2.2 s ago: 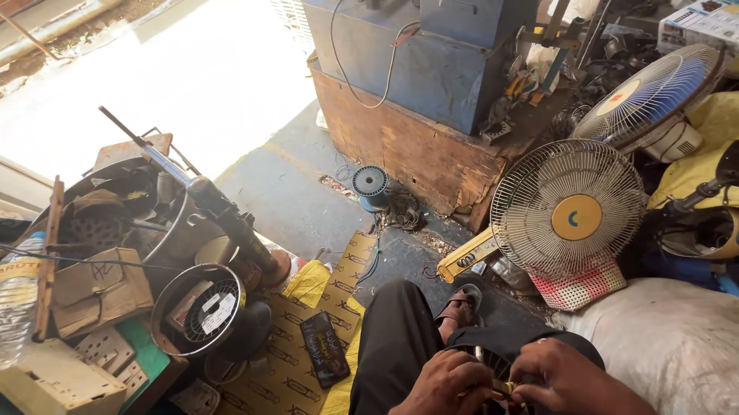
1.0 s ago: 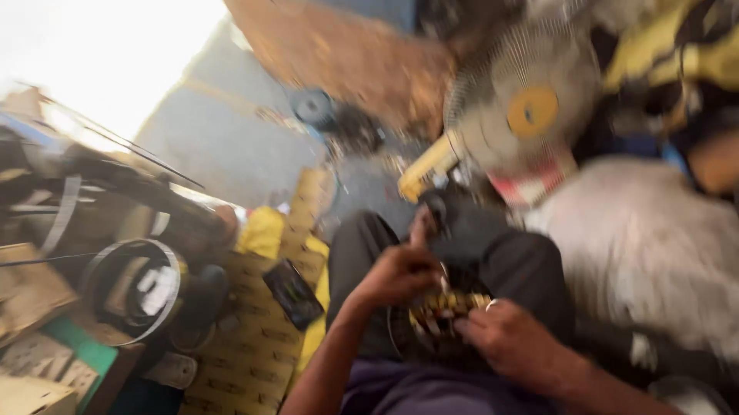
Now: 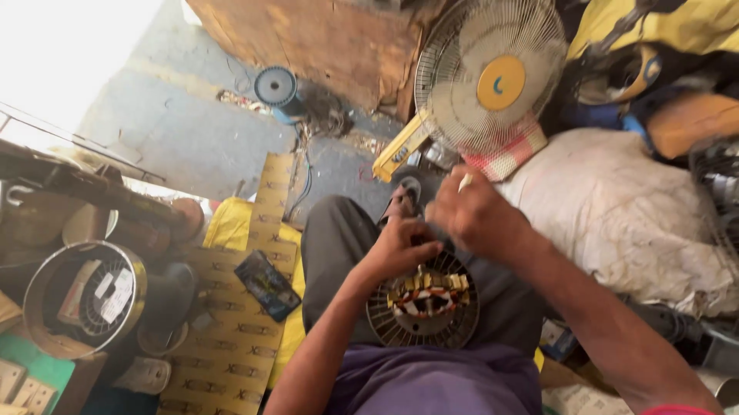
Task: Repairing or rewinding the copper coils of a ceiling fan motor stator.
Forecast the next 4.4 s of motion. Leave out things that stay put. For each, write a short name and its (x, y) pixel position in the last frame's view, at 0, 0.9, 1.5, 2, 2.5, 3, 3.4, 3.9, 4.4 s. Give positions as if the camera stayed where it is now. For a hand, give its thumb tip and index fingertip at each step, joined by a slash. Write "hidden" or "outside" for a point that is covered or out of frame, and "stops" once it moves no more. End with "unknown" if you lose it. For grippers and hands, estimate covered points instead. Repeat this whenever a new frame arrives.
fan motor stator with copper coils and shaft: (427, 294) (425, 296) (420, 303) (434, 293) (444, 287) (433, 275) (419, 295) (431, 284) (446, 279)
left hand: (437, 247)/(429, 242) (413, 275)/(419, 267) (428, 261)/(422, 256) (432, 254)/(427, 254) (443, 311)/(435, 301) (422, 281)/(434, 272) (424, 251)/(415, 248) (418, 313)/(427, 300) (456, 299)/(455, 286)
right hand: (448, 216)/(436, 211) (457, 354)/(445, 343) (431, 272)/(450, 271) (432, 225)/(435, 221) (455, 256)/(456, 251) (464, 307)/(461, 302) (421, 238)/(429, 234) (449, 242)/(448, 237) (473, 243)/(485, 222)

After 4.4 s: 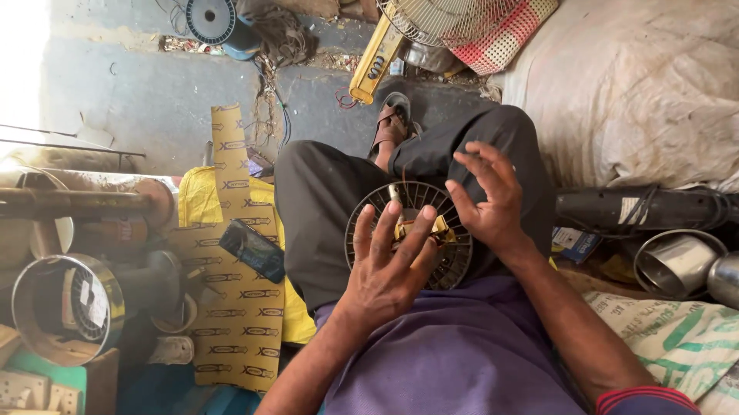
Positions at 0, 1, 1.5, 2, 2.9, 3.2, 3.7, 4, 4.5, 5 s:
fan motor stator with copper coils and shaft: (418, 233) (402, 235) (418, 272) (445, 288) (462, 286) (463, 288) (460, 287) (460, 288) (452, 286) (454, 288)
left hand: (432, 252)/(428, 240) (389, 258)/(381, 225) (384, 288)/(380, 250) (439, 328)/(417, 313) (440, 327)/(409, 272) (437, 327)/(412, 275) (430, 329)/(413, 280) (432, 325)/(411, 276) (433, 322)/(403, 266) (434, 326)/(409, 267)
right hand: (449, 183)/(459, 157) (428, 254)/(429, 221) (454, 277)/(453, 233) (504, 233)/(432, 212) (533, 250)/(463, 216) (536, 256)/(466, 226) (513, 232)/(462, 228) (513, 234)/(461, 232) (520, 238)/(454, 224) (530, 255)/(458, 233)

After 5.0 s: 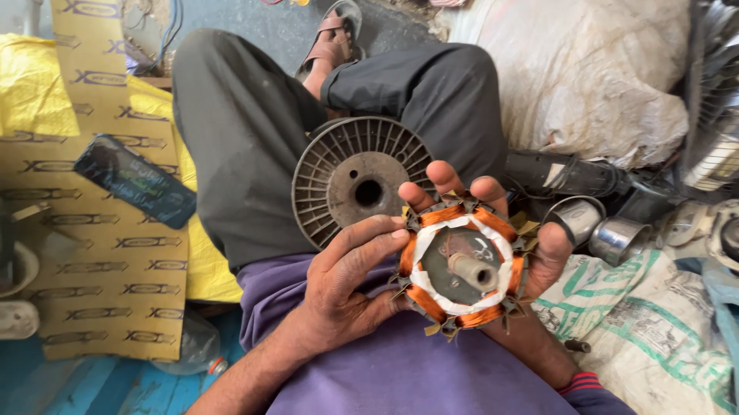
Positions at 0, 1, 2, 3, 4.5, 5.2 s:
fan motor stator with copper coils and shaft: (462, 265) (469, 266) (453, 268) (457, 264) (488, 284) (469, 272)
left hand: (422, 306)/(403, 234) (425, 308)/(414, 247) (408, 310)/(402, 236) (412, 312)/(406, 234) (433, 318)/(429, 271) (423, 321)/(414, 246)
right hand: (562, 231)/(481, 198) (553, 216)/(487, 202) (558, 275)/(473, 187) (558, 260)/(474, 186) (596, 276)/(525, 221) (581, 283)/(498, 187)

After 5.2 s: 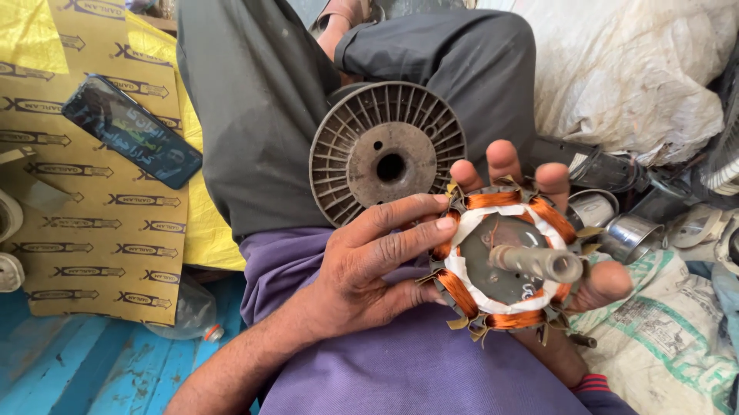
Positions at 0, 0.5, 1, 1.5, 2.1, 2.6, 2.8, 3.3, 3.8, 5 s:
fan motor stator with copper coils and shaft: (506, 259) (509, 249) (464, 273) (432, 265) (439, 255) (442, 255) (445, 254) (440, 252) (438, 257) (440, 246)
left hand: (447, 306)/(451, 225) (454, 321)/(451, 203) (424, 325)/(480, 211) (380, 253)/(377, 227) (384, 242)/(379, 224) (403, 237)/(381, 229) (402, 227)/(385, 222) (386, 222)/(387, 225) (383, 227)/(386, 227) (392, 235)/(390, 223)
right hand: (629, 282)/(547, 170) (579, 302)/(621, 155) (661, 226)/(486, 183) (490, 255)/(435, 207) (511, 271)/(472, 212) (501, 283)/(474, 217) (502, 272)/(466, 209) (515, 264)/(471, 203) (500, 280)/(476, 213) (511, 241)/(455, 196)

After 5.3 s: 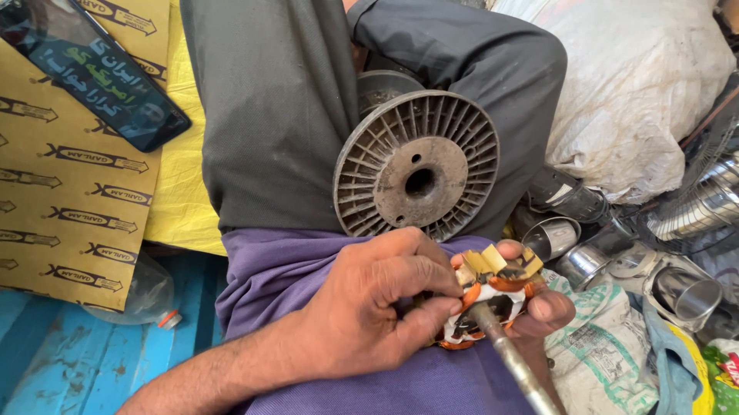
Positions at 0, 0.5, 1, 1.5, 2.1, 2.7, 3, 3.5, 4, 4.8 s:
fan motor stator with copper coils and shaft: (485, 295) (486, 308) (483, 307) (473, 300) (474, 298) (474, 299) (474, 300) (473, 307) (476, 298) (483, 305)
left hand: (454, 312)/(452, 294) (441, 305)/(446, 294) (433, 281)/(440, 272) (421, 266)/(435, 257) (422, 266)/(454, 252) (427, 276)/(448, 265) (428, 274)/(447, 259) (425, 268)/(443, 260) (435, 275)/(446, 260) (439, 294)/(452, 275)
right hand: (544, 305)/(501, 244) (540, 345)/(503, 269) (527, 333)/(493, 253) (520, 318)/(491, 239) (514, 316)/(490, 237) (517, 323)/(486, 242) (519, 327)/(488, 244) (509, 330)/(489, 245) (521, 305)/(474, 231) (531, 317)/(486, 246)

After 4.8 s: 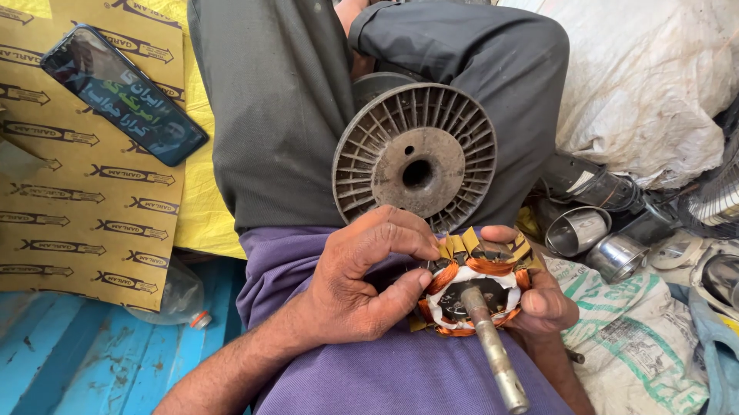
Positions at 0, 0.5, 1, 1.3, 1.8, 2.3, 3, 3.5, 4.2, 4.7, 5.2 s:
fan motor stator with copper coils and shaft: (476, 288) (477, 295) (474, 299) (481, 305) (489, 321) (484, 315) (497, 287) (500, 260) (479, 304) (457, 304) (423, 240)
thin copper wire: hidden hidden hidden hidden hidden (626, 142) (626, 142) (626, 142) (626, 142) (518, 98) (481, 150)
left hand: (421, 277)/(430, 257) (421, 283)/(440, 265) (420, 283)/(441, 266) (429, 289)/(450, 270) (454, 305)/(469, 288) (485, 374)/(483, 251) (469, 316)/(463, 210) (464, 292)/(527, 269) (456, 398)/(488, 234) (458, 334)/(468, 198) (459, 317)/(393, 141)
right hand: (534, 300)/(486, 231) (530, 317)/(486, 244) (518, 326)/(473, 242) (523, 328)/(473, 243) (528, 328)/(474, 258) (533, 326)/(483, 264) (598, 318)/(574, 218) (504, 312)/(501, 195) (519, 342)/(466, 215) (474, 296)/(485, 152) (572, 154)/(533, 149)

